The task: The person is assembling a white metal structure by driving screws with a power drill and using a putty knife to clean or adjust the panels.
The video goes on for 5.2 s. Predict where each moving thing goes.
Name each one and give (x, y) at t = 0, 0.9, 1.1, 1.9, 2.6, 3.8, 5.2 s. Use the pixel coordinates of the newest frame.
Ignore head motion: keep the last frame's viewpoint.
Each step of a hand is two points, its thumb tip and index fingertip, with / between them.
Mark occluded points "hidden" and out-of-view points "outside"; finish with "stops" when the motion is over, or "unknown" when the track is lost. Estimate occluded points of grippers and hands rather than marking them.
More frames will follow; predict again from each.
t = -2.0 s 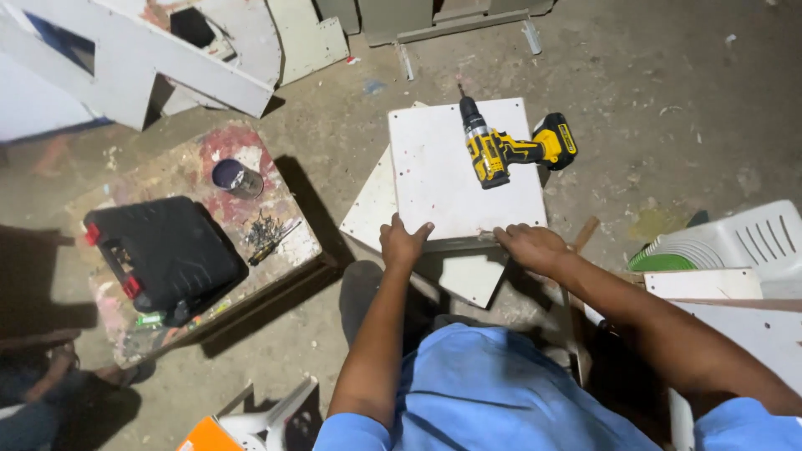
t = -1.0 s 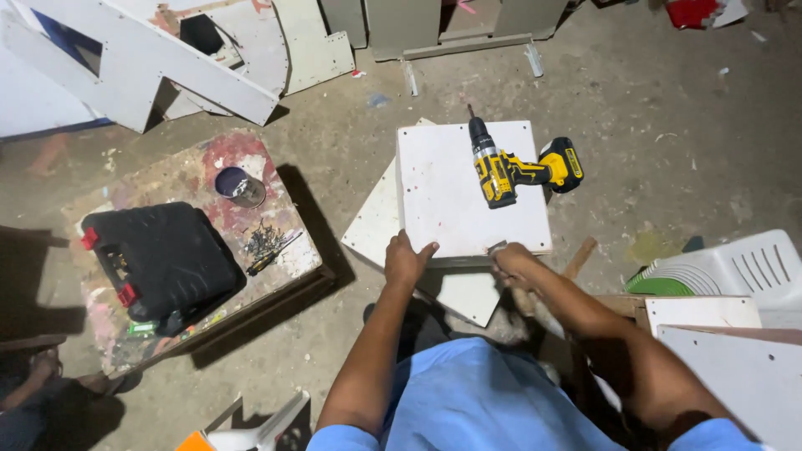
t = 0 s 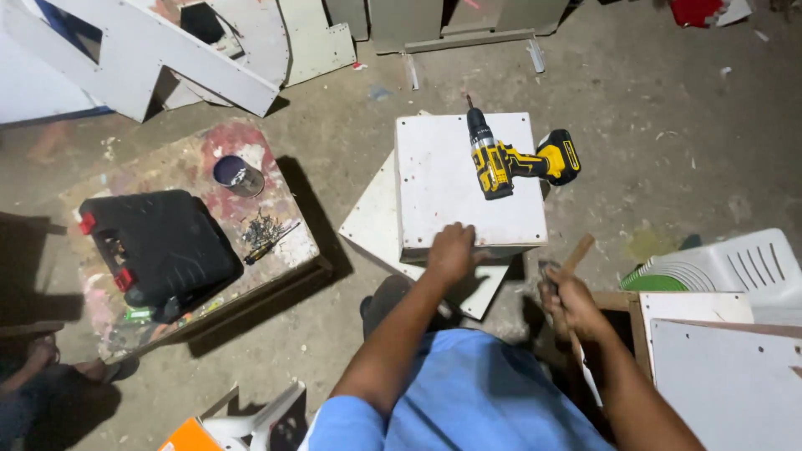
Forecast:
yellow and black cordless drill: (515, 160) (515, 160) (515, 160) (512, 168) (518, 339) (518, 320) (535, 224)
putty knife with wooden handle: (553, 286) (557, 285) (477, 238) (423, 179) stops
left hand: (485, 257)/(471, 239) (481, 309)/(476, 312) (388, 318)/(398, 309) (400, 290)/(403, 286) (475, 253)/(477, 257) (483, 250)/(486, 249) (529, 196)/(536, 199)
right hand: (546, 269)/(543, 279) (546, 275)/(543, 277) (474, 254)/(471, 250) (510, 183)/(505, 153) (542, 320)/(555, 271) (511, 334)/(520, 301) (525, 246)/(540, 244)

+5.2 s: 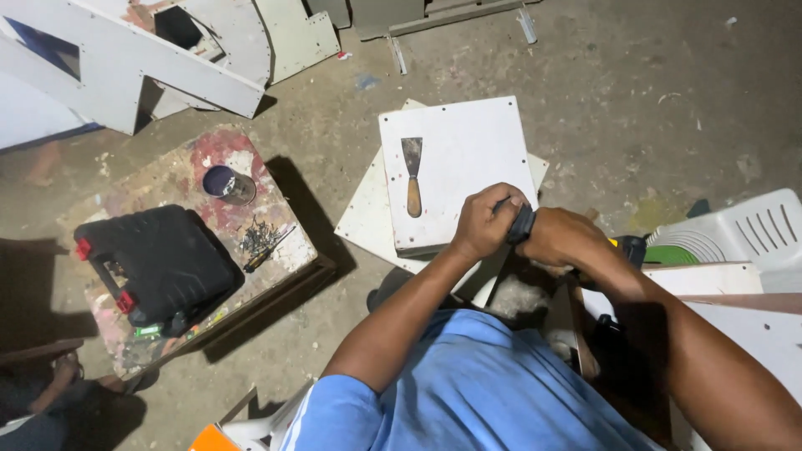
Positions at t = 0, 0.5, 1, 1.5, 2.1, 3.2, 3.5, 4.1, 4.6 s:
yellow and black cordless drill: (526, 225) (524, 225) (525, 222) (692, 283) (617, 263) (611, 214) (607, 220) stops
left hand: (519, 196)/(527, 198) (515, 194)/(525, 198) (465, 175)/(479, 160) (489, 274)/(474, 278) (435, 261)/(457, 230) (449, 265)/(459, 228) (455, 269)/(459, 227) (461, 268)/(460, 226) (464, 268)/(461, 226)
right hand: (518, 247)/(535, 241) (518, 249)/(530, 248) (524, 246)/(534, 229) (652, 289)/(659, 290) (597, 273)/(599, 284) (615, 245)/(608, 232) (593, 247)/(590, 224) (602, 247)/(605, 245) (606, 250)/(605, 243)

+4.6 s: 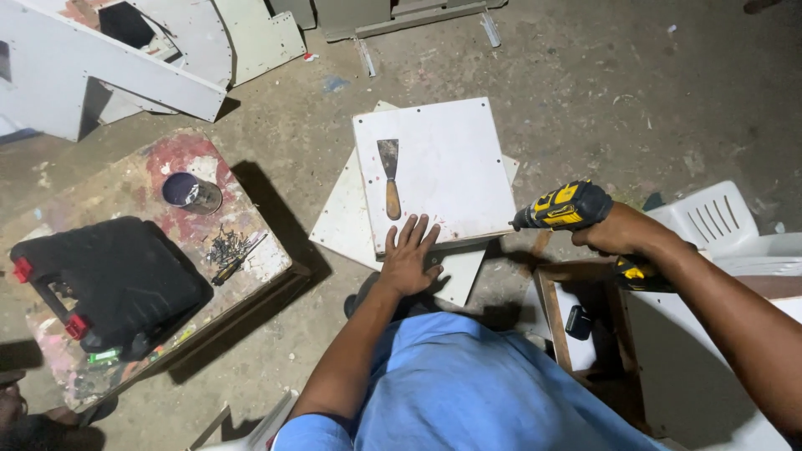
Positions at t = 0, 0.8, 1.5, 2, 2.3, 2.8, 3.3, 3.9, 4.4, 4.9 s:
yellow and black cordless drill: (579, 214) (594, 210) (598, 217) (617, 238) (657, 207) (461, 173) stops
putty knife with wooden handle: (391, 179) (391, 179) (391, 179) (391, 179) (391, 179) (391, 179) (388, 174) (533, 251) (525, 243) (517, 221)
left hand: (442, 267)/(438, 225) (439, 269)/(437, 226) (488, 244)/(485, 232) (513, 232)/(511, 227) (541, 215)/(527, 210) (333, 345)/(340, 333) (333, 320)/(331, 313) (364, 199)/(356, 215) (410, 216)/(394, 194) (413, 214)/(399, 196)
right hand: (578, 242)/(576, 236) (586, 240)/(593, 240) (586, 246)/(593, 249) (607, 267)/(599, 234) (635, 239)/(640, 210) (467, 188)/(452, 147) (372, 215)/(382, 187) (533, 237)/(531, 242) (518, 229)/(524, 231) (514, 221)/(519, 226)

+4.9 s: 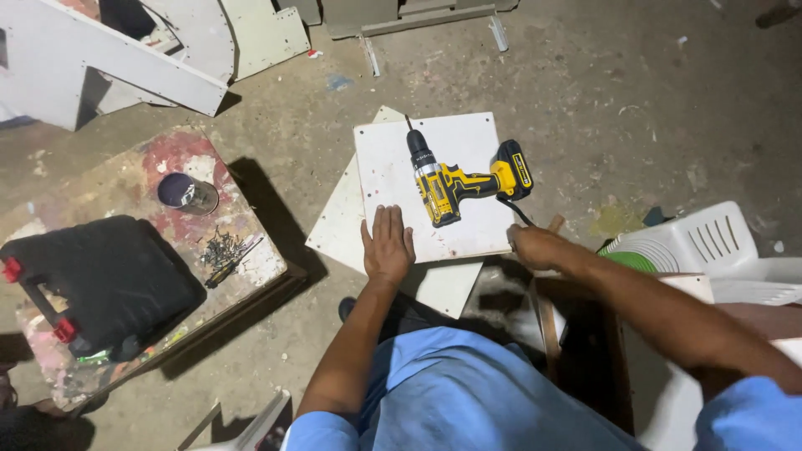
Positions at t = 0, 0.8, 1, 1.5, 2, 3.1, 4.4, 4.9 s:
putty knife with wooden handle: (516, 238) (518, 243) (525, 244) (546, 248) (519, 247) (517, 243) (515, 268) (514, 245)
right hand: (513, 239)/(518, 242) (516, 228)/(550, 218) (529, 240)/(519, 235) (538, 235)/(533, 250) (537, 252)/(535, 254) (512, 225)/(528, 247) (510, 250)/(506, 256) (513, 228)/(514, 255)

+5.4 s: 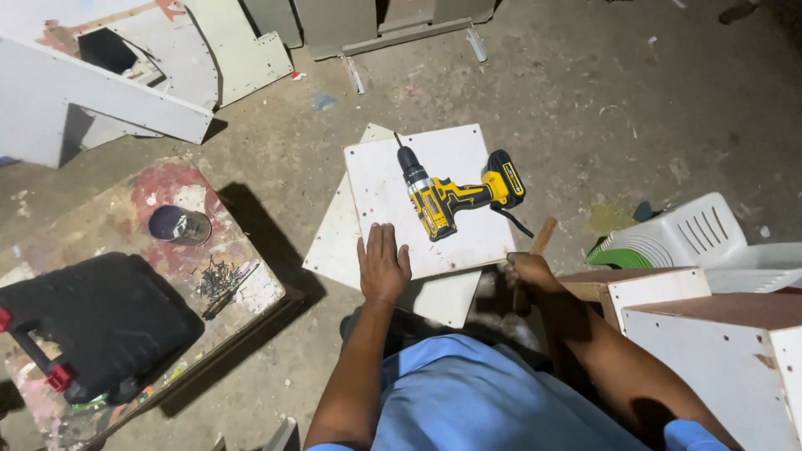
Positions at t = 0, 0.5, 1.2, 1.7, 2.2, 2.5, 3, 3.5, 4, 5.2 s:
putty knife with wooden handle: (515, 276) (510, 248) (526, 270) (502, 266) (519, 264) (513, 261) (508, 259) (512, 253) hidden (415, 262)
left hand: (406, 245)/(390, 225) (404, 246)/(388, 225) (405, 247)/(388, 226) (404, 246)/(388, 224) (403, 249)/(388, 225) (404, 248)/(388, 224) (405, 248)/(392, 225) (402, 249)/(389, 227) (405, 245)/(392, 222) (271, 335)/(268, 336)
right hand: (507, 257)/(508, 262) (516, 252)/(512, 246) (520, 260)/(525, 251) (491, 282)/(489, 272) (517, 258)/(520, 249) (541, 272)/(519, 251) (526, 269)/(518, 253) (514, 254)/(515, 254) (507, 260)/(510, 262) (422, 273)/(408, 251)

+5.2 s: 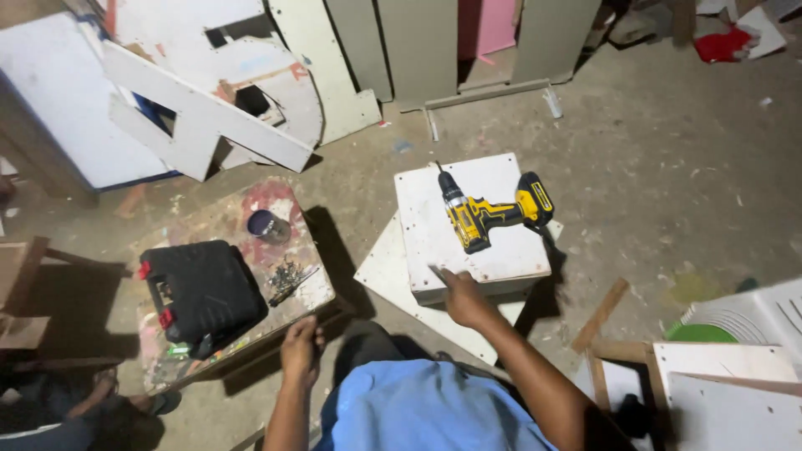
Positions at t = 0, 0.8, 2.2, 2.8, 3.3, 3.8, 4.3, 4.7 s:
yellow and black cordless drill: (490, 214) (484, 218) hidden hidden (606, 289) (633, 285) (618, 263) (612, 246)
left hand: (314, 318)/(312, 318) (331, 354)/(331, 349) (538, 280)/(543, 286) (549, 284)/(560, 284) (545, 294)/(558, 304) (639, 246)/(643, 251) (618, 230)/(627, 234) (613, 218)/(621, 218)
right hand: (449, 289)/(440, 269) (492, 229)/(474, 198) unknown

